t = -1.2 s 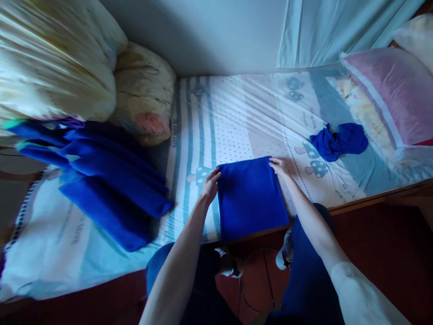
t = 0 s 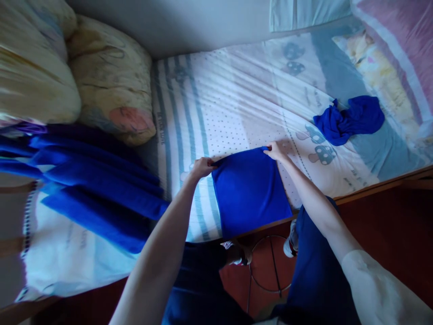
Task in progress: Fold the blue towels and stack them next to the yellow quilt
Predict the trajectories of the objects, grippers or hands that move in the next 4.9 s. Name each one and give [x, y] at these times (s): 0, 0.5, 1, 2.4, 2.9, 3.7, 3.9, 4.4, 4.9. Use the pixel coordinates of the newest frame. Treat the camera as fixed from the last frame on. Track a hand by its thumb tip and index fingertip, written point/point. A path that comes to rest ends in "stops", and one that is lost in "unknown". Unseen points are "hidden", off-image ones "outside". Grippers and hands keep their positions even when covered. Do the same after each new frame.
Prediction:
blue towel: [250, 190] [243, 184] [247, 183] [247, 183] [247, 183] [248, 185] [249, 185] [248, 182] [247, 182]
left hand: [215, 165]/[213, 164] [233, 165]/[225, 153] [234, 184]/[228, 171] [221, 222]/[222, 218] [224, 221]/[225, 219] [220, 226]/[221, 225] [221, 225]/[225, 221] [221, 217]/[221, 214] [219, 213]/[220, 211]
right hand: [263, 149]/[264, 147] [245, 165]/[244, 150] [249, 180]/[247, 165] [290, 202]/[288, 199] [287, 205]/[284, 202] [288, 201]/[286, 199] [289, 201]/[285, 198] [285, 197]/[284, 192] [283, 189]/[281, 184]

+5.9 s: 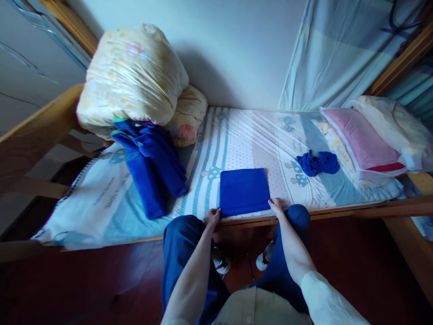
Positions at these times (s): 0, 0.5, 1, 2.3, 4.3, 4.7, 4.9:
left hand: [218, 209]/[218, 211] [220, 207]/[219, 209] [227, 210]/[230, 205] [224, 217]/[230, 210] [218, 204]/[218, 205] [219, 205]/[219, 201] [224, 204]/[226, 200]
right hand: [269, 200]/[268, 202] [268, 200]/[268, 201] [267, 204]/[261, 200] [272, 209]/[266, 206] [268, 201]/[267, 201] stops

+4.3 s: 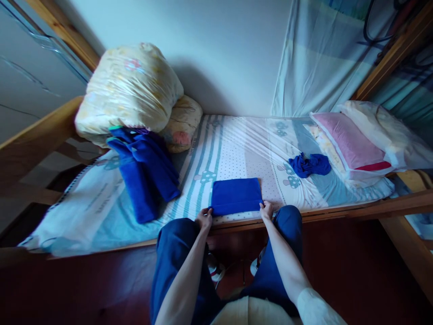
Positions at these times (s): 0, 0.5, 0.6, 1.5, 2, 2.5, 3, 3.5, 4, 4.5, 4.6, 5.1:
left hand: [210, 207]/[210, 209] [211, 208]/[211, 205] [215, 207]/[218, 203] [215, 215]/[222, 204] [215, 219]/[223, 209] [212, 215]/[217, 206] [212, 206]/[212, 207] [212, 206]/[211, 209] [209, 209]/[210, 210] [223, 215]/[225, 205] [223, 216]/[224, 205] [214, 216]/[220, 204]
right hand: [261, 203]/[260, 203] [262, 203]/[261, 200] [260, 202]/[257, 198] [258, 206]/[253, 201] [260, 210]/[253, 208] [259, 207]/[256, 202] [259, 198]/[260, 202] [260, 199]/[260, 203] [260, 200]/[260, 201] [255, 201]/[253, 196] stops

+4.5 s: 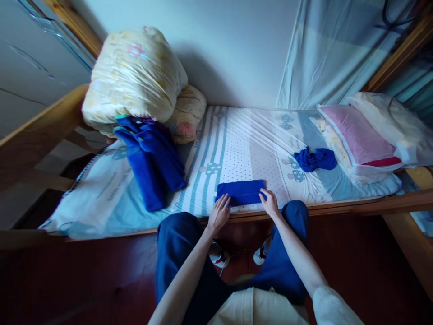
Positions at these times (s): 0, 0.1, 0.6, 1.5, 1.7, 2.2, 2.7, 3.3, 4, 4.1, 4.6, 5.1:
blue towel: [241, 192] [241, 193] [241, 192] [241, 199] [240, 197] [239, 195] [240, 196] [238, 195] [237, 195] [238, 194] [239, 187] [225, 173]
left hand: [228, 206]/[230, 197] [228, 208]/[228, 197] [219, 207]/[225, 196] [214, 214]/[222, 204] [213, 210]/[219, 200] [215, 198]/[215, 198] [215, 195]/[216, 198] [220, 197]/[213, 195] [218, 195]/[213, 196] [220, 194]/[214, 194] [224, 182]/[217, 179] [219, 171]/[213, 162]
right hand: [260, 194]/[258, 189] [259, 197]/[256, 191] [264, 199]/[258, 192] [267, 205]/[260, 199] [266, 202]/[261, 195] [262, 192]/[263, 194] [261, 191]/[263, 193] [261, 192]/[264, 191] [262, 192]/[264, 191] [262, 192]/[264, 191] [255, 191]/[260, 181] [217, 174]/[223, 167]

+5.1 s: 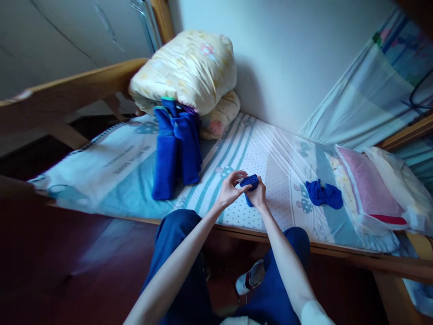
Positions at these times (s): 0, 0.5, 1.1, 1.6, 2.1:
blue towel: [250, 186] [204, 159] [188, 160] [189, 161] [191, 163]
left hand: [250, 185]/[244, 172] [202, 180]/[197, 171] [188, 178]/[185, 175] [190, 177]/[186, 176] [188, 176]/[184, 164]
right hand: [241, 185]/[248, 179] [185, 154]/[199, 150] [164, 156]/[180, 151] [166, 158]/[182, 153] [169, 171]/[190, 159]

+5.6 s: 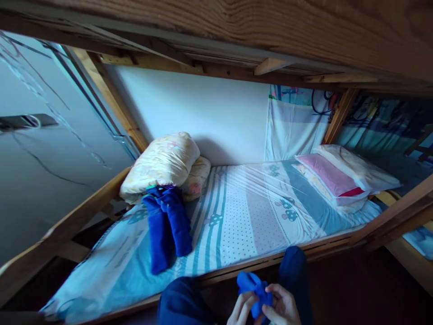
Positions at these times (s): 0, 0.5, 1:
blue towel: [255, 292] [245, 296] [243, 299]
right hand: [264, 307]/[266, 291] [251, 308]/[255, 293] [261, 288]/[258, 291]

